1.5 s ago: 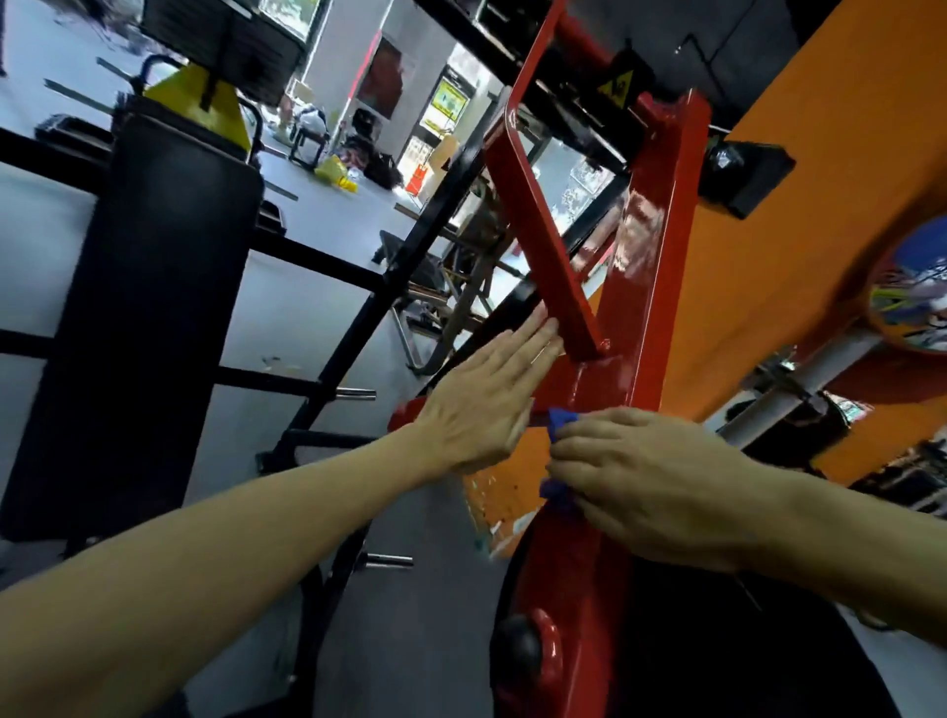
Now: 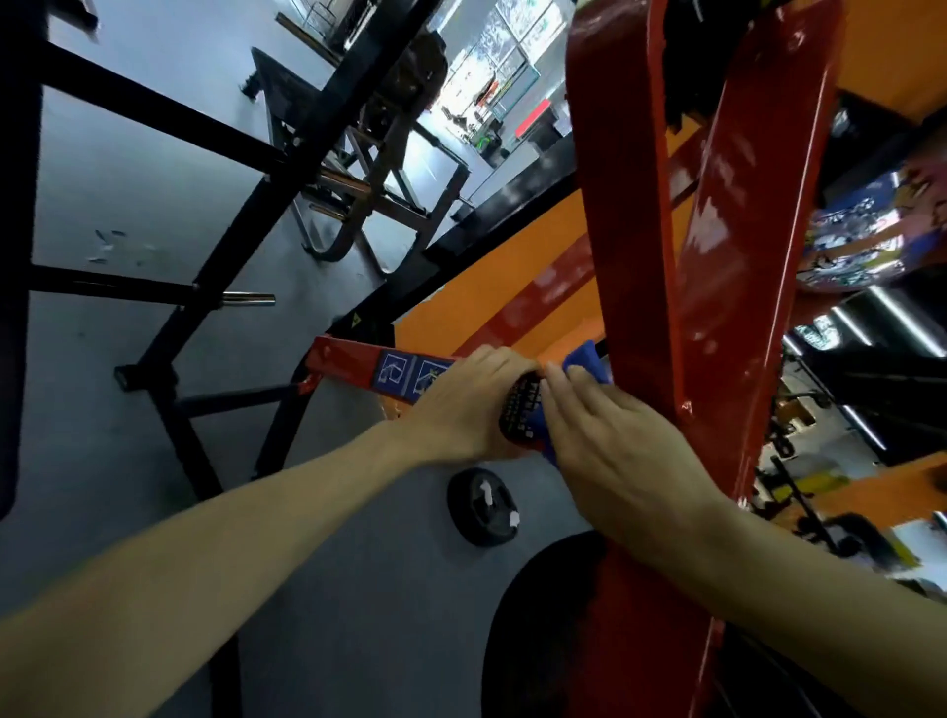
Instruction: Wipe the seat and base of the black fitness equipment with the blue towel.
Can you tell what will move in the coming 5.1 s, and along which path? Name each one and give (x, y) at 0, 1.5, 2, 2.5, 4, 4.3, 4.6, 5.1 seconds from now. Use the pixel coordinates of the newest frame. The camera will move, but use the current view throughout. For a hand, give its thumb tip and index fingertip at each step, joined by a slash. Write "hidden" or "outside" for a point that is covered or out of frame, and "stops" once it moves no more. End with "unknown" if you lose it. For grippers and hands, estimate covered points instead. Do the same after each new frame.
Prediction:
blue towel: (574, 379) (402, 357) (509, 296) (569, 241) (328, 335) (312, 332) (296, 359) (261, 375)
left hand: (538, 446)/(535, 384) (394, 393)/(400, 357) (415, 368)/(405, 351) (404, 352)/(397, 351) (270, 396)/(290, 368) (275, 395)/(292, 367) (262, 394)/(275, 368) (197, 410)/(207, 391)
right hand: (564, 439)/(556, 367) (404, 404)/(402, 353) (521, 342)/(521, 279) (567, 286)/(600, 215) (319, 370)/(325, 337) (308, 356)/(313, 337) (289, 375)/(290, 379) (261, 386)/(251, 387)

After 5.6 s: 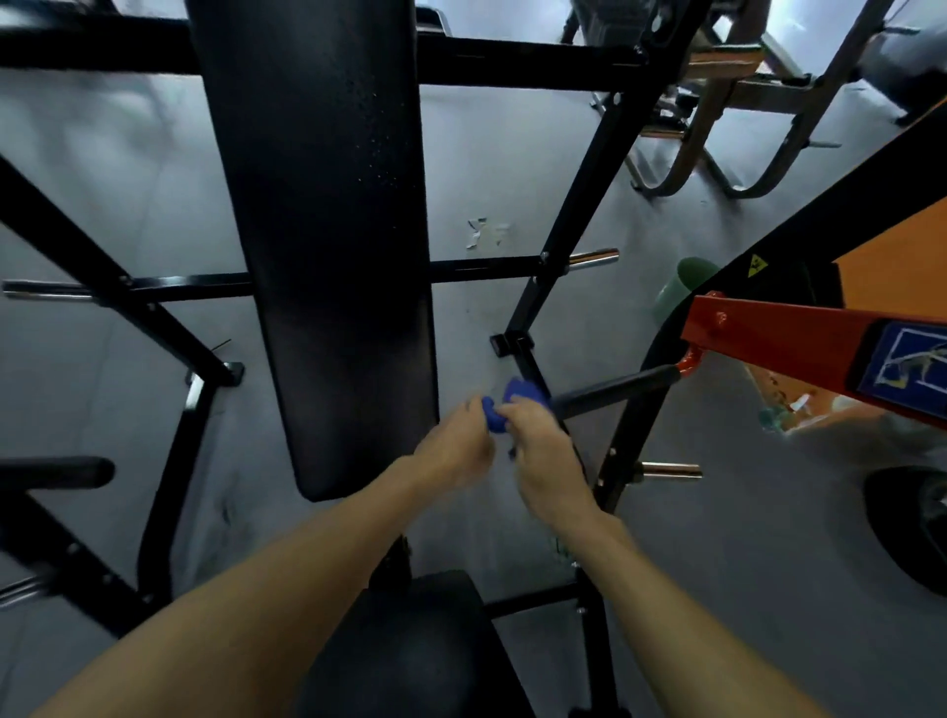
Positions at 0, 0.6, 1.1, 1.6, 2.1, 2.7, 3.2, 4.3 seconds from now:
blue towel: (512, 400) (344, 390) (314, 363) (293, 357) (329, 372) (317, 108) (325, 125) (329, 149)
left hand: (484, 441)/(489, 407) (309, 381)/(301, 391) (272, 341)/(282, 346) (214, 337)/(221, 305) (260, 356)/(293, 314) (298, 145)/(281, 96) (281, 155)/(249, 115) (270, 157)/(249, 118)
right hand: (516, 428)/(503, 418) (386, 401)/(384, 378) (339, 306)/(330, 320) (329, 316)/(329, 300) (385, 351)/(389, 352) (323, 96)/(346, 54) (327, 132)/(344, 88) (330, 148)/(315, 122)

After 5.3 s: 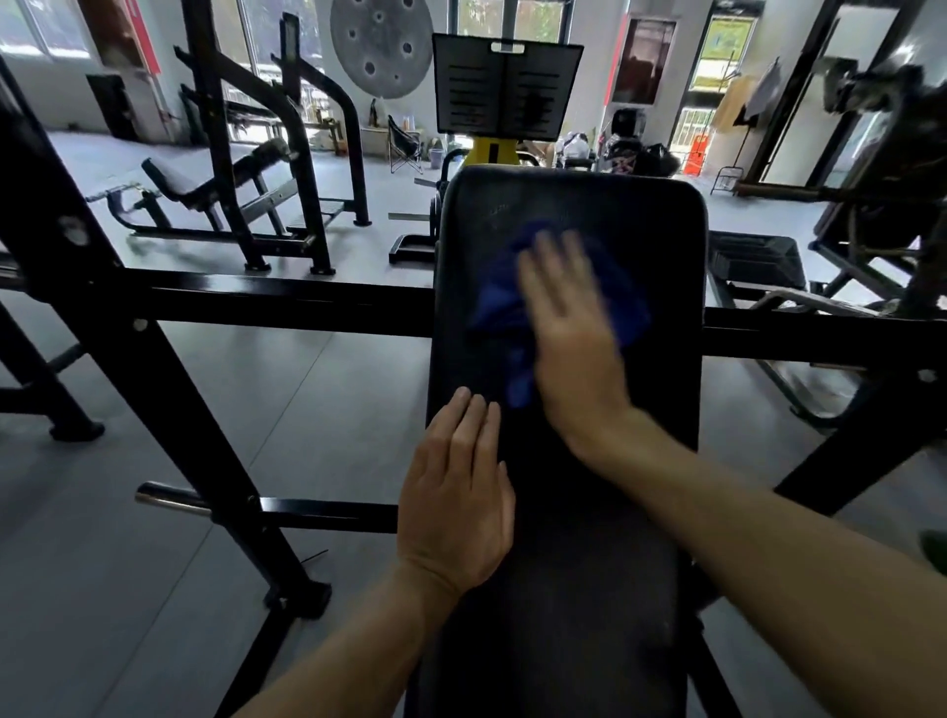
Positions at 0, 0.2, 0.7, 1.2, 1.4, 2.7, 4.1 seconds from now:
blue towel: (550, 303) (462, 280) (551, 296) (492, 245) (489, 215) (673, 160) (643, 309)
right hand: (540, 316)/(538, 251) (439, 225)/(468, 166) (525, 275)/(529, 241) (494, 270)/(482, 236) (482, 244)/(473, 218) (656, 198)/(666, 157) (654, 340)/(631, 290)

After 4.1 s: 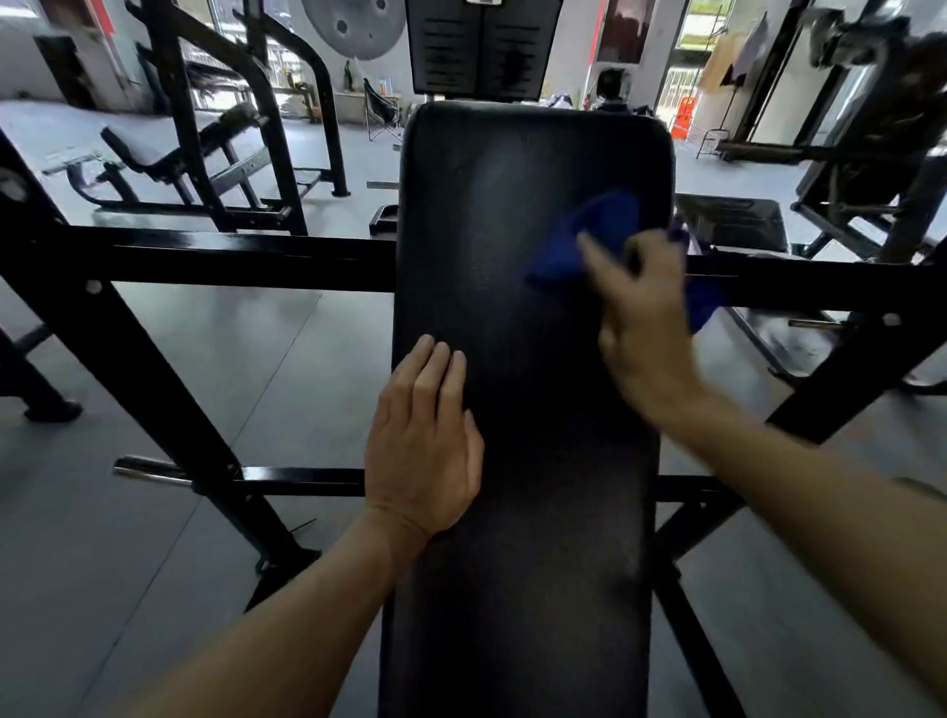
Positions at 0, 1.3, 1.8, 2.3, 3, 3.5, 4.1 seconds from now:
blue towel: (607, 249) (539, 337) (494, 273) (479, 342) (429, 558) (507, 494) (607, 433)
left hand: (464, 406)/(443, 349) (426, 499)/(407, 450) (425, 547)/(404, 500) (432, 590)/(387, 479) (409, 663)/(387, 468) (415, 665)/(398, 466) (459, 688)/(496, 537)
right hand: (619, 280)/(595, 230) (569, 385)/(540, 327) (510, 294)/(483, 249) (489, 362)/(463, 323) (450, 581)/(412, 554) (532, 521)/(496, 489) (630, 466)/(609, 419)

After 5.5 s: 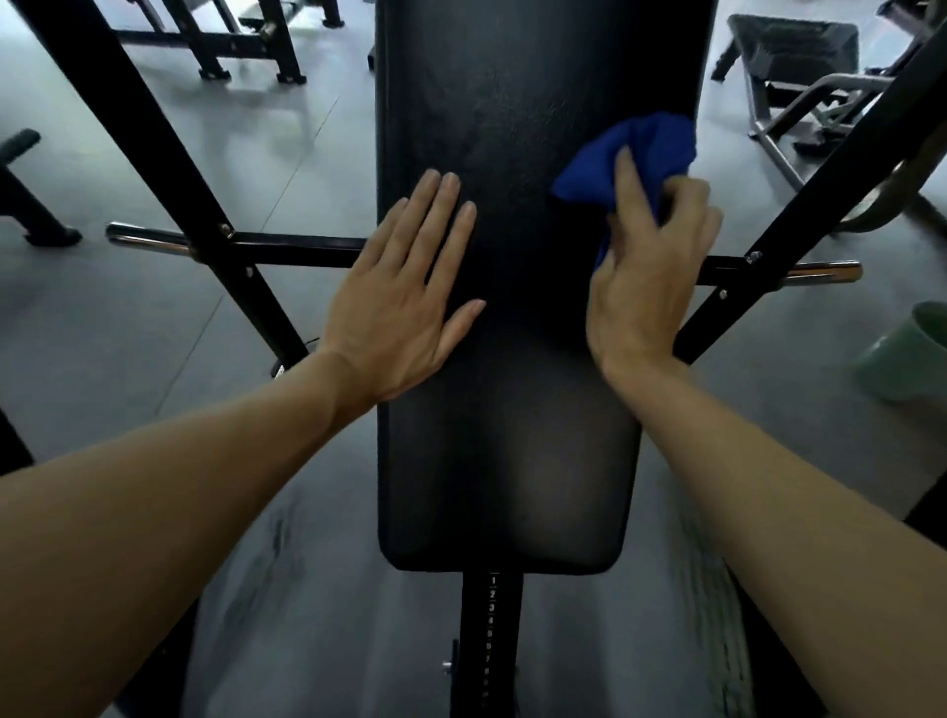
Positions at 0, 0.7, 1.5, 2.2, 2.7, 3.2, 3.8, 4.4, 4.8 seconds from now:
blue towel: (629, 166) (452, 266) (435, 463) (525, 513) (553, 457) (575, 487) (644, 409) (609, 549) outside
left hand: (481, 289)/(458, 196) (394, 463)/(383, 384) (342, 555)/(363, 483) (321, 508)/(370, 433) (431, 457)/(461, 400) (507, 435)/(521, 369) (552, 465)/(551, 389) (450, 590)/(475, 524) outside
right hand: (630, 232)/(634, 159) (462, 298)/(410, 255) (440, 502)/(387, 471) (539, 557)/(491, 554) (557, 490)/(517, 470) (580, 514)/(541, 498) (641, 437)/(657, 390) (593, 578)/(616, 526) outside

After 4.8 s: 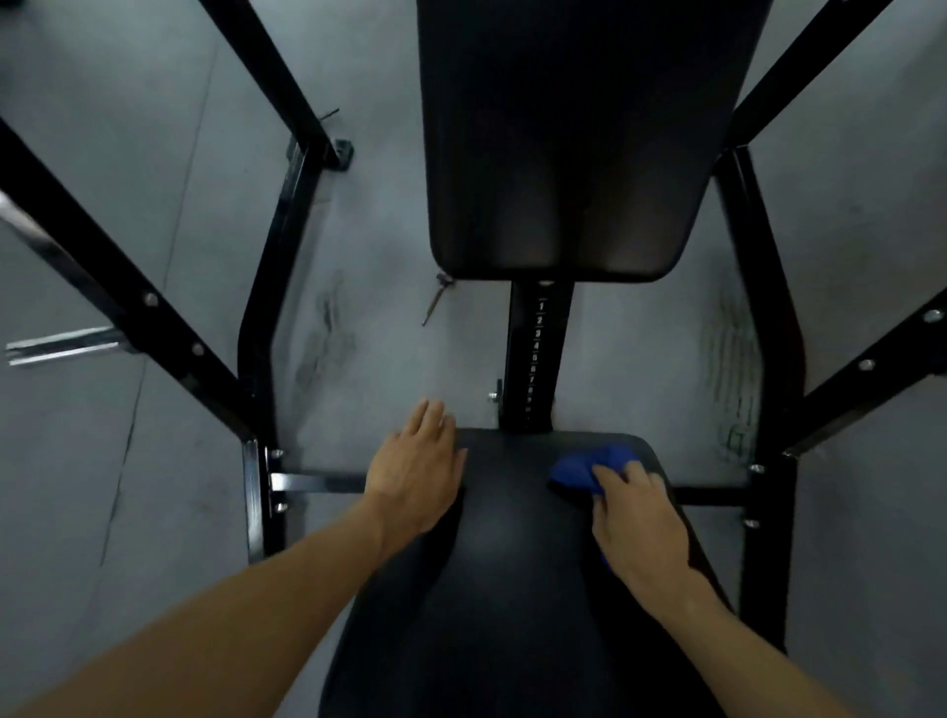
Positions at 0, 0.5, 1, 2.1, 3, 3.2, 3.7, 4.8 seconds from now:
blue towel: (595, 468) (513, 419) (466, 441) (581, 535) (609, 615) (658, 543) (732, 606) outside
left hand: (461, 444)/(446, 406) (429, 534)/(419, 508) (412, 563)/(409, 531) (507, 507)/(503, 465) (504, 541)/(500, 497) (545, 599)/(549, 542) (553, 642)/(553, 579) outside/(412, 659)
right hand: (597, 511)/(599, 476) (527, 447)/(524, 425) (485, 471)/(476, 439) (593, 572)/(586, 528) (626, 658)/(617, 609) (665, 572)/(668, 540) (741, 641)/(747, 604) outside

